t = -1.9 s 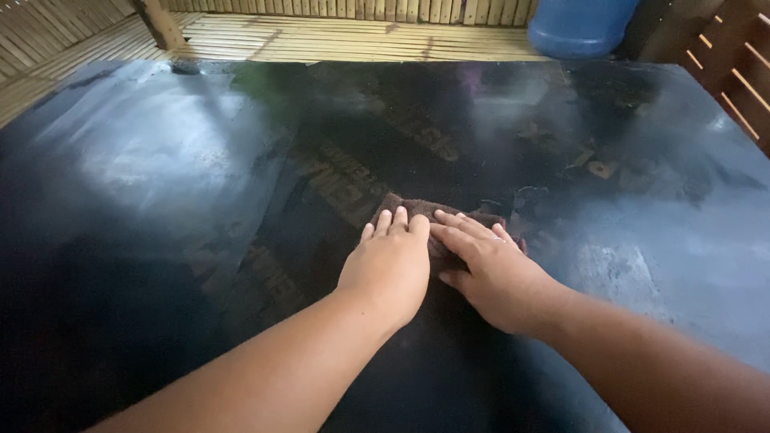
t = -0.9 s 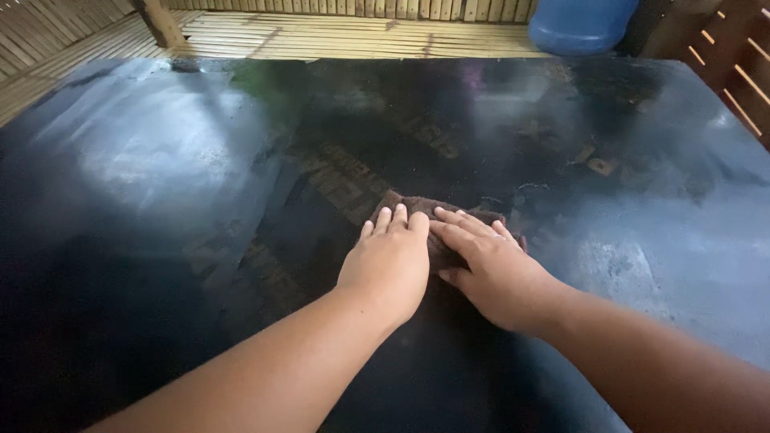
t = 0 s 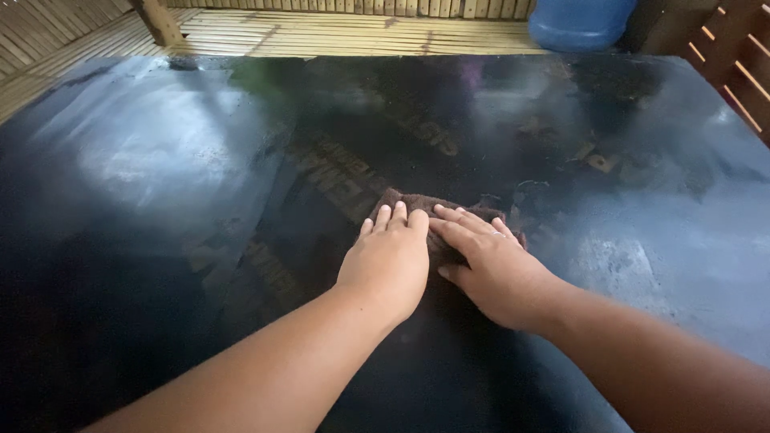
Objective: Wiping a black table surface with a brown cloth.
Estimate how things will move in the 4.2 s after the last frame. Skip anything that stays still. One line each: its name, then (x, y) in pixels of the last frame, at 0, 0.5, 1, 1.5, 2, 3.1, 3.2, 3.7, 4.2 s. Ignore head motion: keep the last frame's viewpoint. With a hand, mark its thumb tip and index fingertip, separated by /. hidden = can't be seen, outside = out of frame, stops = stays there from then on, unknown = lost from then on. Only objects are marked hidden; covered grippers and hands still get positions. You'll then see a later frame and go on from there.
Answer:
brown cloth: (443, 233) (442, 234) (441, 247) (440, 246) (433, 233) (432, 232) (432, 235) (439, 256) (403, 283)
left hand: (417, 242)/(412, 220) (416, 241)/(415, 217) (413, 259)/(409, 235) (416, 262)/(412, 238) (406, 249)/(401, 218) (404, 250)/(400, 219) (405, 247)/(402, 221) (411, 275)/(408, 246) (375, 301)/(374, 275)
right hand: (442, 271)/(425, 213) (441, 272)/(424, 214) (444, 292)/(425, 232) (439, 288)/(419, 234) (426, 271)/(407, 220) (427, 269)/(412, 217) (428, 276)/(412, 220) (436, 298)/(420, 239) (403, 324)/(381, 270)

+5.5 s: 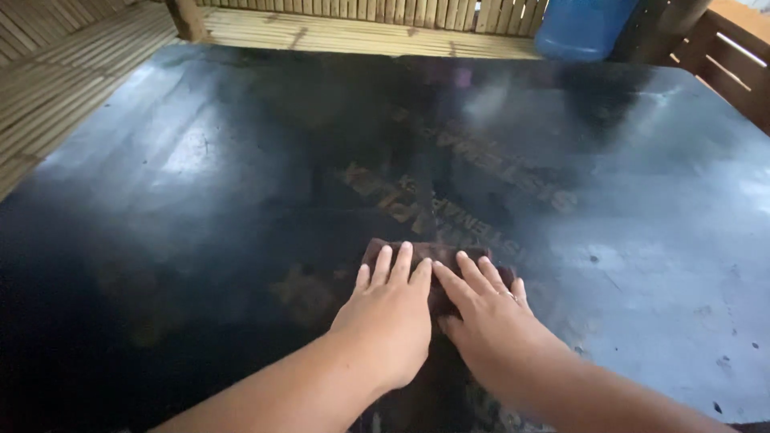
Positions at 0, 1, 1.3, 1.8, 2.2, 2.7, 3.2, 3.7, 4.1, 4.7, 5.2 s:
brown cloth: (438, 280) (434, 240) (438, 253) (447, 277) (448, 271) (433, 218) (437, 266) (453, 269) (453, 266) (458, 271) (633, 359)
left hand: (417, 311)/(425, 253) (417, 263)/(421, 218) (417, 277)/(421, 232) (432, 308)/(433, 258) (436, 297)/(432, 249) (410, 240)/(421, 198) (418, 287)/(424, 244) (438, 299)/(440, 250) (433, 286)/(439, 244) (447, 286)/(446, 245) (621, 373)/(625, 323)
right hand: (450, 338)/(441, 290) (436, 266)/(433, 220) (450, 287)/(443, 238) (461, 319)/(450, 261) (462, 309)/(453, 259) (438, 245)/(434, 203) (452, 309)/(444, 254) (465, 309)/(454, 253) (461, 301)/(454, 248) (472, 303)/(464, 253) (647, 399)/(648, 335)

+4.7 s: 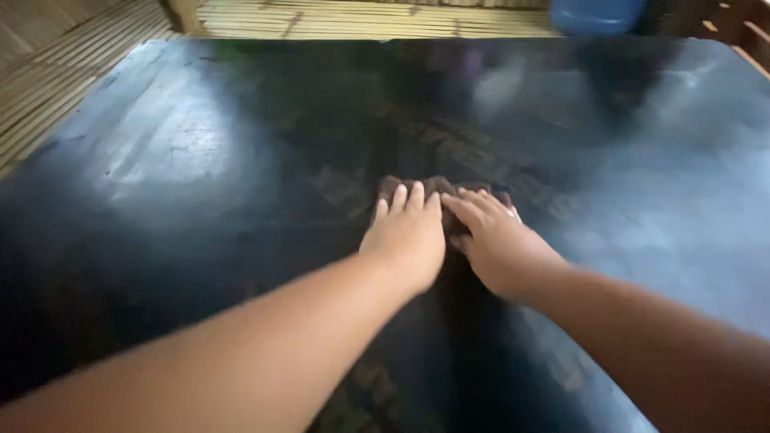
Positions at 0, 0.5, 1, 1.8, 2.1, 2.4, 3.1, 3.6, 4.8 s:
brown cloth: (444, 213) (609, 281) (538, 227) (492, 176) (494, 166) (575, 245) (731, 240) (679, 257) (286, 291)
left hand: (433, 226)/(432, 190) (597, 294)/(603, 251) (518, 238)/(525, 201) (477, 193)/(485, 159) (473, 186)/(484, 151) (559, 256)/(556, 214) (716, 256)/(732, 228) (651, 265)/(670, 230) (274, 327)/(267, 279)
right hand: (459, 243)/(450, 197) (621, 315)/(623, 257) (546, 255)/(543, 204) (491, 195)/(492, 153) (498, 190)/(496, 148) (582, 282)/(581, 228) (733, 277)/(746, 226) (688, 293)/(686, 238) (314, 313)/(280, 267)

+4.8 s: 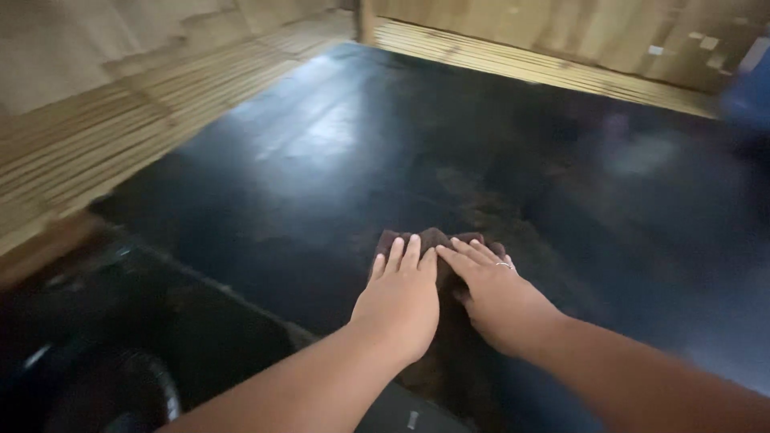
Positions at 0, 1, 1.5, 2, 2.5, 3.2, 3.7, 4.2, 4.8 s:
brown cloth: (440, 265) (318, 204) (323, 158) (301, 212) (322, 169) (369, 135) (371, 133) (299, 175) (443, 248)
left hand: (425, 291)/(427, 248) (302, 222)/(303, 190) (308, 171)/(313, 147) (283, 241)/(295, 198) (305, 182)/(316, 158) (358, 136)/(376, 126) (360, 134)/(373, 126) (287, 184)/(295, 160) (426, 251)/(451, 230)
right hand: (458, 293)/(440, 243) (336, 220)/(318, 190) (328, 175)/(323, 147) (320, 239)/(305, 197) (329, 183)/(325, 156) (360, 147)/(373, 128) (369, 148)/(377, 126) (310, 198)/(305, 164) (436, 283)/(453, 236)

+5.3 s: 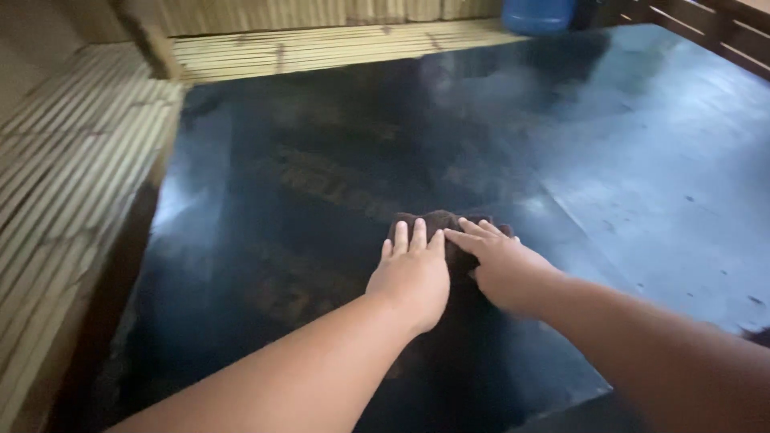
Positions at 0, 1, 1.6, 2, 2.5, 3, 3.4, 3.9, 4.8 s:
brown cloth: (451, 243) (364, 269) (675, 274) (686, 287) (394, 284) (331, 319) (501, 270) (765, 303) (764, 286)
left hand: (430, 270)/(436, 227) (353, 309)/(345, 252) (638, 295)/(662, 241) (665, 304)/(673, 253) (390, 328)/(373, 270) (331, 366)/(303, 304) (487, 303)/(483, 244) (728, 312)/(750, 261) (743, 304)/(744, 253)
right hand: (475, 273)/(448, 231) (399, 300)/(360, 254) (707, 317)/(673, 250) (721, 327)/(681, 259) (431, 310)/(391, 268) (373, 350)/(324, 300) (537, 312)/(501, 252) outside outside/(753, 257)

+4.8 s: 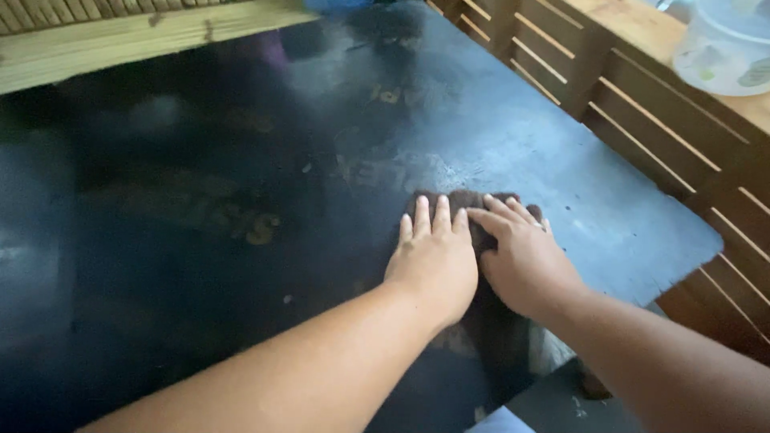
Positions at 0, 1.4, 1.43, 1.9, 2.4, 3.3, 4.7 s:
brown cloth: (474, 232) (420, 202) (421, 196) (439, 208) (402, 256) (153, 314) (57, 348)
left hand: (458, 254)/(456, 208) (407, 222)/(400, 182) (407, 218)/(401, 177) (421, 223)/(423, 186) (384, 280)/(384, 231) (128, 372)/(160, 292) (49, 401)/(39, 334)
right hand: (486, 259)/(468, 209) (431, 232)/(411, 186) (431, 226)/(413, 181) (457, 244)/(437, 189) (428, 289)/(401, 228) (197, 356)/(152, 307) (112, 365)/(34, 345)

